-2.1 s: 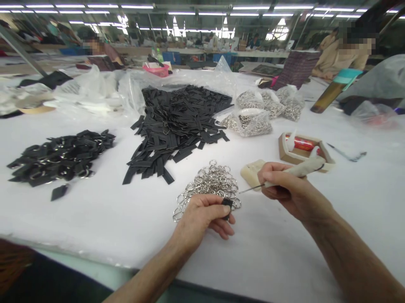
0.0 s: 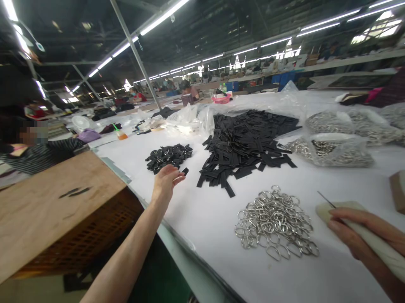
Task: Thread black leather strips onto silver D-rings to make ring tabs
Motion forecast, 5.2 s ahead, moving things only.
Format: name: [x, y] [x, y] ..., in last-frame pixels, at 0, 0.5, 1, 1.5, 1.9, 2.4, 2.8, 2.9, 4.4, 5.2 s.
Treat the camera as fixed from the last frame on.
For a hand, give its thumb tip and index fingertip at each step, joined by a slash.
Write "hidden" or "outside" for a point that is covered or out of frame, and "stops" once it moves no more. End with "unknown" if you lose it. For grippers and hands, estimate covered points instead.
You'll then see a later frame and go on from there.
white-handled awl tool: [370, 240] [356, 251] [357, 256] [326, 261] [305, 281] [309, 271] [333, 262] [332, 265] [315, 275] [330, 252]
bunch of black leather strips: [214, 178] [219, 177] [224, 195] [227, 191] stops
black leather strip: hidden hidden hidden hidden [229, 196] [256, 219] [286, 241] [295, 249] [279, 225] [286, 224]
silver D-ring: hidden hidden hidden hidden hidden [283, 235] [303, 223] [301, 223] [279, 223] [293, 233]
left hand: [182, 173]/[179, 167] [224, 185]/[217, 168] [220, 195]/[222, 188] [216, 204]/[230, 205] [230, 199]/[235, 197] [263, 221]/[265, 225] [291, 247]/[302, 251] [300, 255]/[315, 262] [286, 233]/[288, 222] [297, 235]/[304, 235]
right hand: [335, 231]/[329, 211] [322, 236]/[317, 217] [320, 236]/[314, 220] [306, 242]/[296, 228] [286, 251]/[283, 260] [300, 244]/[288, 243] [317, 233]/[306, 228] [318, 236]/[306, 229] [302, 247]/[299, 263] [300, 235]/[308, 235]

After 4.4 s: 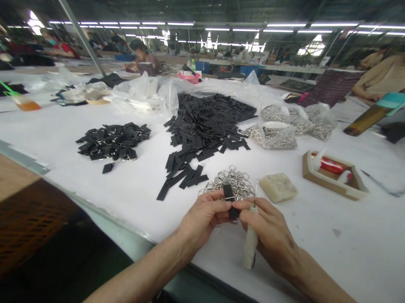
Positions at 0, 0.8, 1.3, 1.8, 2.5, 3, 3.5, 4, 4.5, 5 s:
white-handled awl tool: [252, 234] [264, 214] [264, 212] [265, 211] [267, 210] [269, 209] [266, 209] [266, 209] [320, 202] [342, 189]
black leather strip: [230, 200] [236, 199] [237, 200] [239, 203] [240, 204] [241, 201] [240, 199] [241, 199] [237, 199] [238, 186]
silver D-ring: [230, 199] [241, 205] [240, 207] hidden hidden hidden hidden hidden hidden [240, 194]
left hand: [235, 206]/[238, 196] [243, 206]/[249, 205] [242, 207]/[249, 210] [244, 209]/[247, 213] [242, 209]/[243, 222] [248, 209]/[254, 210] [246, 206]/[248, 208] [247, 204]/[249, 209] [243, 199]/[242, 204] [247, 186]/[242, 189]
right hand: [246, 215]/[242, 228] [245, 205]/[251, 204] [245, 204]/[251, 200] [245, 204]/[253, 200] [245, 203]/[254, 201] [247, 202]/[257, 199] [248, 200]/[255, 199] [249, 200]/[256, 199] [284, 186]/[282, 190] [304, 173]/[307, 182]

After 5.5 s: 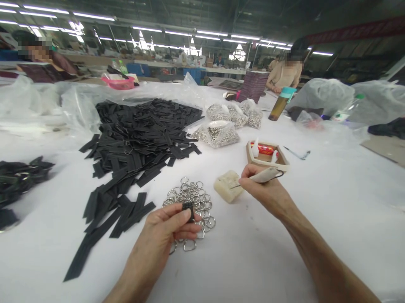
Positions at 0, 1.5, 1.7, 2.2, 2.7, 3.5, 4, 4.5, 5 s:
white-handled awl tool: [261, 177] [255, 198] [254, 199] [250, 201] [260, 199] [254, 233] [245, 233] [237, 232] [231, 232]
black leather strip: [188, 210] [195, 219] [197, 221] [198, 224] [194, 225] [187, 220] hidden hidden hidden
black leather strip: [79, 259] [79, 259] [79, 259] [79, 259] [79, 259] [79, 259] [79, 259] [87, 261] [100, 258]
left hand: [196, 211]/[192, 213] [200, 223]/[206, 224] [202, 225]/[208, 226] [202, 225]/[209, 230] [200, 224]/[202, 231] [193, 220]/[190, 220] [88, 221]/[79, 221] [83, 272]/[81, 264] [80, 280]/[80, 284]
right hand: [243, 182]/[246, 186] [224, 202]/[230, 207] [222, 203]/[229, 208] [218, 206]/[225, 211] [227, 201]/[234, 205] [220, 216]/[224, 221] unknown

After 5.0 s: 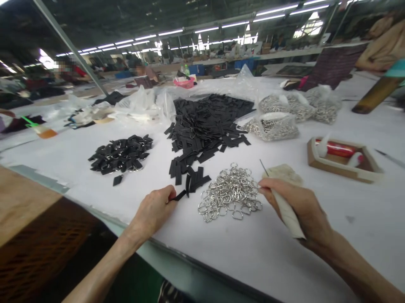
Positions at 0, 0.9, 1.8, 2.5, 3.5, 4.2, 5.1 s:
white-handled awl tool: [283, 207] [249, 232] [285, 201] [271, 205] [261, 211] [277, 202] [277, 195]
black leather strip: [178, 197] [218, 183] [254, 197] [252, 193] [243, 183] [246, 183] [249, 184]
silver D-ring: hidden [238, 206] [264, 178] [256, 183] [242, 181] [249, 188] [254, 188]
left hand: [173, 202]/[173, 203] [218, 185]/[222, 186] [261, 197]/[263, 205] [252, 198]/[257, 179] [248, 185]/[249, 180] [249, 181]/[253, 188] [253, 187]/[258, 193]
right hand: [265, 195]/[257, 189] [244, 215]/[237, 219] [274, 187]/[269, 189] [266, 191]/[258, 195] [254, 195]/[249, 201] [258, 189]/[260, 186] [258, 187]/[262, 185]

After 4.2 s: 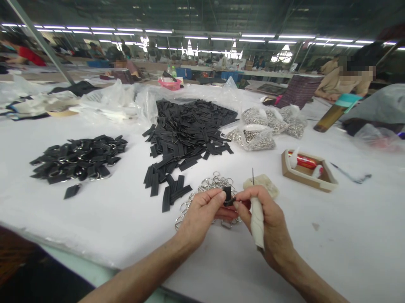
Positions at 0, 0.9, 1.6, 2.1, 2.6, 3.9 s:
white-handled awl tool: [257, 217] [257, 210] [259, 210] [256, 210] [255, 210] [301, 185]
silver D-ring: [230, 202] [235, 202] hidden hidden hidden [227, 210]
left hand: [231, 195]/[235, 202] [235, 201]/[239, 208] [234, 204]/[237, 207] [235, 206]/[240, 209] [237, 206]/[241, 210] [232, 201]/[230, 204]
right hand: [240, 203]/[241, 201] [239, 201]/[243, 199] [240, 202]/[244, 199] [238, 202]/[242, 201] [239, 204]/[242, 202] [278, 187]/[278, 190]

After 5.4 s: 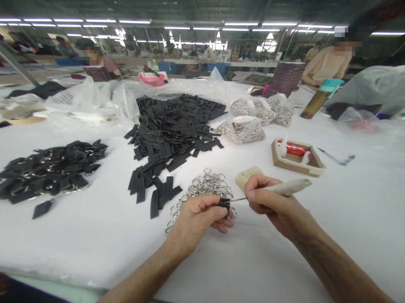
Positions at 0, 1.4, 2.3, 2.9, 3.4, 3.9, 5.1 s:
white-handled awl tool: [280, 189] [267, 216] [257, 211] [231, 230] [250, 209] [255, 202] hidden
black leather strip: [224, 207] [215, 207] hidden hidden hidden hidden hidden
black leather strip: hidden hidden [171, 197] [186, 187] [209, 195] [223, 210] hidden
silver D-ring: hidden hidden hidden [219, 212] [229, 197] [233, 198] hidden
left hand: [228, 209]/[235, 212] [222, 206]/[223, 211] [169, 202]/[174, 199] [187, 190]/[189, 194] [212, 197]/[214, 200] [225, 211]/[230, 214] unknown
right hand: [248, 195]/[254, 199] [241, 197]/[245, 197] [239, 201]/[235, 191] [222, 215]/[224, 220] [233, 199]/[232, 199] [236, 191]/[236, 194] unknown

